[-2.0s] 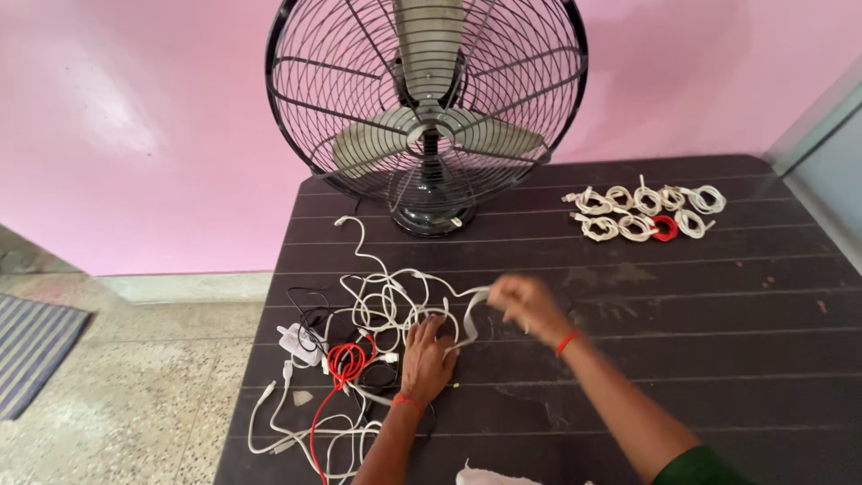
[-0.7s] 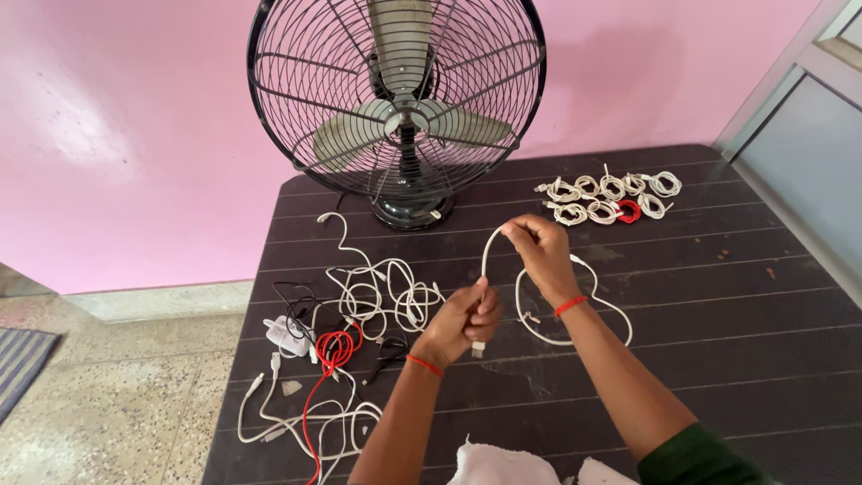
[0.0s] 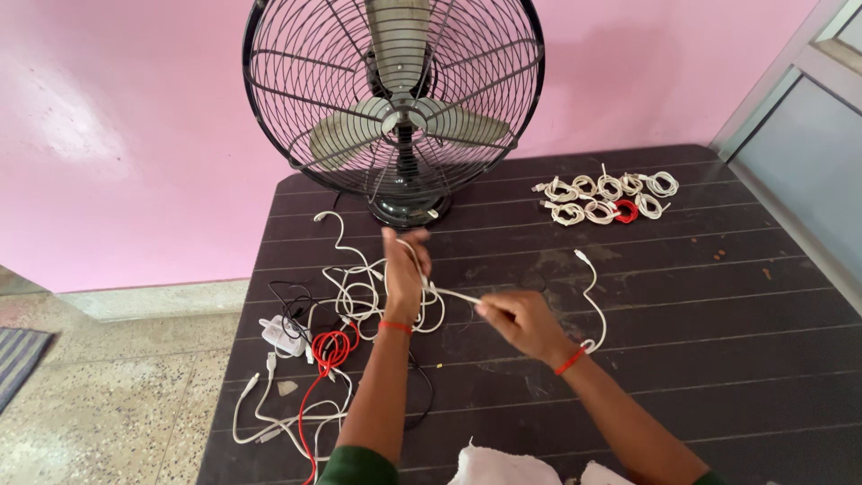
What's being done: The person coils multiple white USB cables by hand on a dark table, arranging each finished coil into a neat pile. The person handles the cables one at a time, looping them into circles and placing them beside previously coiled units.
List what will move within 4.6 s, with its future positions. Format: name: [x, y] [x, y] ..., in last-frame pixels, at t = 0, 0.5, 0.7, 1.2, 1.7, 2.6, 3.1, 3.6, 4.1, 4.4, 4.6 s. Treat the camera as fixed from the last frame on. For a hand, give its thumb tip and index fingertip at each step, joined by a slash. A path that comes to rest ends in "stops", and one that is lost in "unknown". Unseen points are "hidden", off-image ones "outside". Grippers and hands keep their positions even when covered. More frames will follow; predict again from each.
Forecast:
white USB cable: [465, 298] [492, 271] [492, 266] [484, 271] [490, 278] [445, 311] [487, 303] [483, 294] [454, 322] [459, 331] [460, 324]
left hand: [383, 226]/[430, 234] [454, 254]/[512, 304] [485, 273]/[513, 296] [463, 280]/[484, 277] [472, 264]/[516, 311] [404, 258]/[421, 253] [468, 277]/[507, 325] [435, 264]/[515, 284] [414, 265]/[439, 257] [431, 280]/[456, 294] [435, 276]/[460, 294]
right hand: [479, 309]/[479, 309] [505, 261]/[503, 265] [505, 256]/[503, 259] [495, 254]/[498, 254] [495, 250]/[497, 252] [483, 337]/[486, 337] [504, 269]/[505, 272] [496, 289]/[492, 305] [479, 350]/[491, 354] [486, 316]/[488, 312] [484, 302]/[487, 298]

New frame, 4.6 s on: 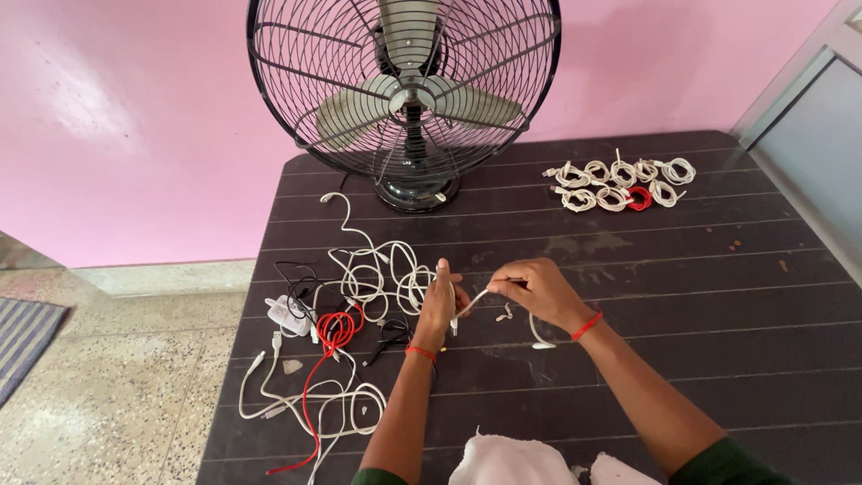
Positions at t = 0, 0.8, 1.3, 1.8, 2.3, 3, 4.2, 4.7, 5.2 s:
white USB cable: [463, 310] [487, 301] [488, 295] [424, 277] [426, 290] [498, 297] [457, 297] [487, 300] [490, 308]
left hand: [439, 261]/[464, 280] [469, 276]/[515, 304] [483, 276]/[518, 303] [374, 237]/[422, 234] [388, 248]/[431, 259] [484, 271]/[528, 316] [439, 279]/[459, 302] [476, 290]/[479, 284] [482, 295]/[486, 291]
right hand: [488, 288]/[491, 284] [494, 255]/[495, 261] [490, 263]/[493, 276] [485, 333]/[501, 346] [474, 338]/[475, 337] [508, 272]/[496, 290] [464, 287]/[466, 291] [498, 271]/[490, 282] [503, 287]/[496, 290]

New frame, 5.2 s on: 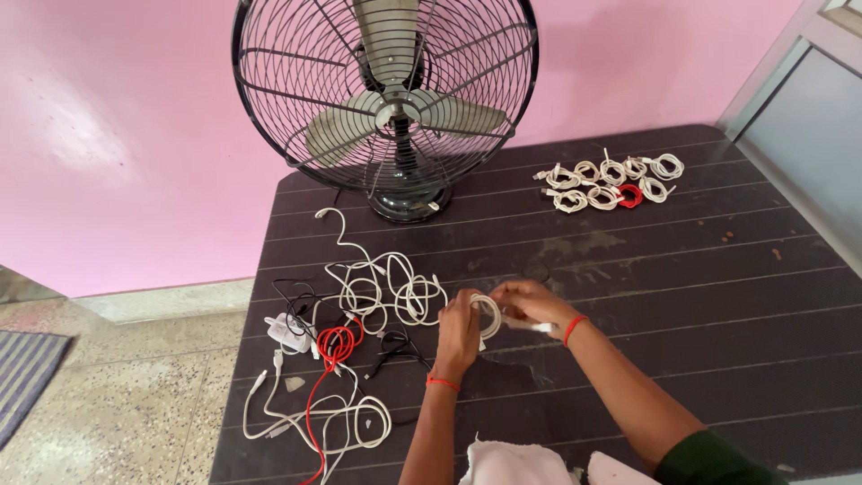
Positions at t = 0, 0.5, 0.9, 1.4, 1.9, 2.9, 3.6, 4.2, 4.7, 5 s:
white USB cable: [485, 314] [471, 290] [477, 307] [491, 312] [501, 314] [474, 298] [482, 309] [505, 323] [514, 317] [507, 309]
left hand: [475, 301]/[480, 297] [464, 287]/[464, 286] [470, 296]/[472, 294] [481, 306]/[481, 295] [500, 307]/[497, 289] [475, 288]/[476, 298] [467, 287]/[475, 293] [494, 310]/[500, 307] [500, 303]/[500, 297] [491, 296]/[489, 276]
right hand: [496, 292]/[490, 295] [478, 314]/[475, 301] [484, 306]/[486, 318] [488, 280]/[488, 284] [503, 281]/[501, 288] [481, 310]/[482, 304] [496, 295]/[502, 314] [504, 279]/[501, 290] [518, 280]/[510, 285] [505, 294]/[497, 300]

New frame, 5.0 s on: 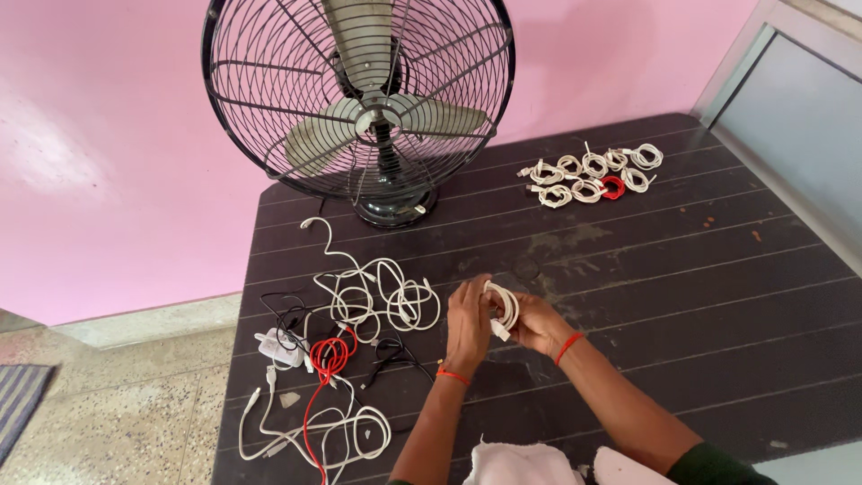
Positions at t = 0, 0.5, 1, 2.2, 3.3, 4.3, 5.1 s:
white USB cable: [501, 307] [481, 303] [503, 305] [590, 305] [591, 294] [579, 296] [575, 289]
left hand: [484, 296]/[482, 276] [473, 293]/[469, 284] [495, 288]/[492, 286] [582, 291]/[576, 290] [583, 280]/[582, 270] [573, 282]/[572, 280] [567, 277]/[564, 272]
right hand: [499, 293]/[490, 299] [494, 302]/[488, 297] [508, 295]/[509, 306] [587, 266]/[581, 272] [600, 275]/[591, 278] [590, 277]/[579, 278] [583, 278]/[581, 279]

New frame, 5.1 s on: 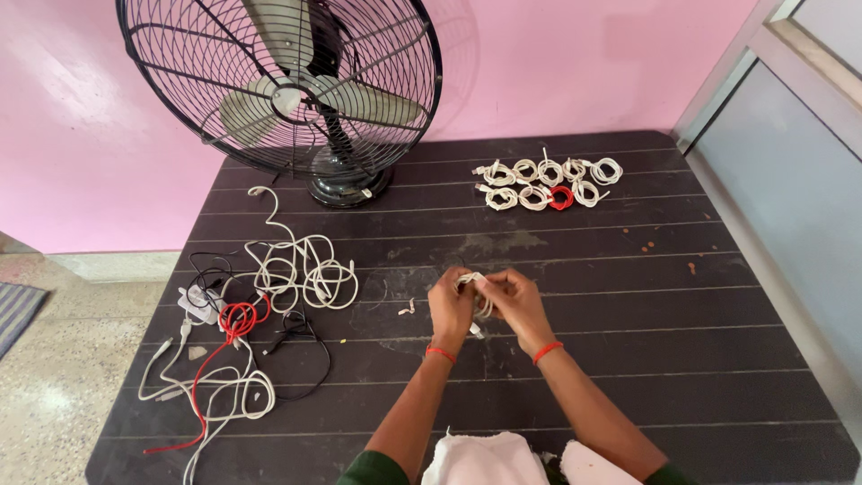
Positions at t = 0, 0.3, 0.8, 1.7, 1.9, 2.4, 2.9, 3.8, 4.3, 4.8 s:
white USB cable: [477, 294] [479, 302] [483, 302] [492, 322] [489, 298] [481, 278] [497, 288] [482, 294] [480, 297] [498, 282]
left hand: [472, 281]/[471, 276] [477, 288]/[475, 280] [480, 293]/[482, 285] [482, 302]/[481, 300] [473, 286]/[471, 288] [467, 273]/[467, 275] [487, 288]/[494, 282] [469, 288]/[469, 283] [470, 291]/[475, 281] [491, 289]/[488, 289]
right hand: [483, 285]/[484, 285] [491, 299]/[492, 296] [490, 300]/[487, 300] [484, 304]/[484, 292] [499, 275]/[497, 265] [497, 270]/[509, 250] [518, 267]/[516, 267] [492, 299]/[495, 279] [488, 302]/[489, 276] [498, 279]/[496, 277]

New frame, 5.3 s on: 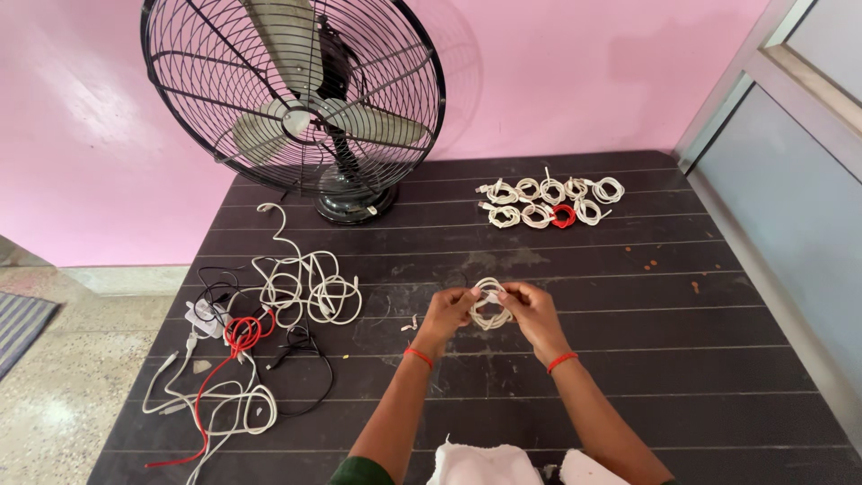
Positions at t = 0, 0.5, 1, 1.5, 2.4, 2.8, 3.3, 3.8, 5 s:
white USB cable: [490, 304] [477, 308] [462, 306] [479, 291] [595, 267] [622, 236] [614, 216] stops
left hand: [478, 289]/[482, 303] [461, 296]/[469, 303] [455, 294]/[465, 301] [475, 310]/[473, 296] [592, 292]/[578, 272] [620, 275]/[598, 243] [607, 266]/[589, 231] [603, 267]/[590, 237] [513, 274]/[487, 240]
right hand: [501, 293]/[496, 289] [491, 295]/[484, 284] [479, 297]/[473, 290] [496, 294]/[499, 287] [602, 281]/[608, 274] [625, 257]/[626, 252] [614, 247]/[619, 229] [600, 259]/[612, 232] [521, 273]/[543, 240]

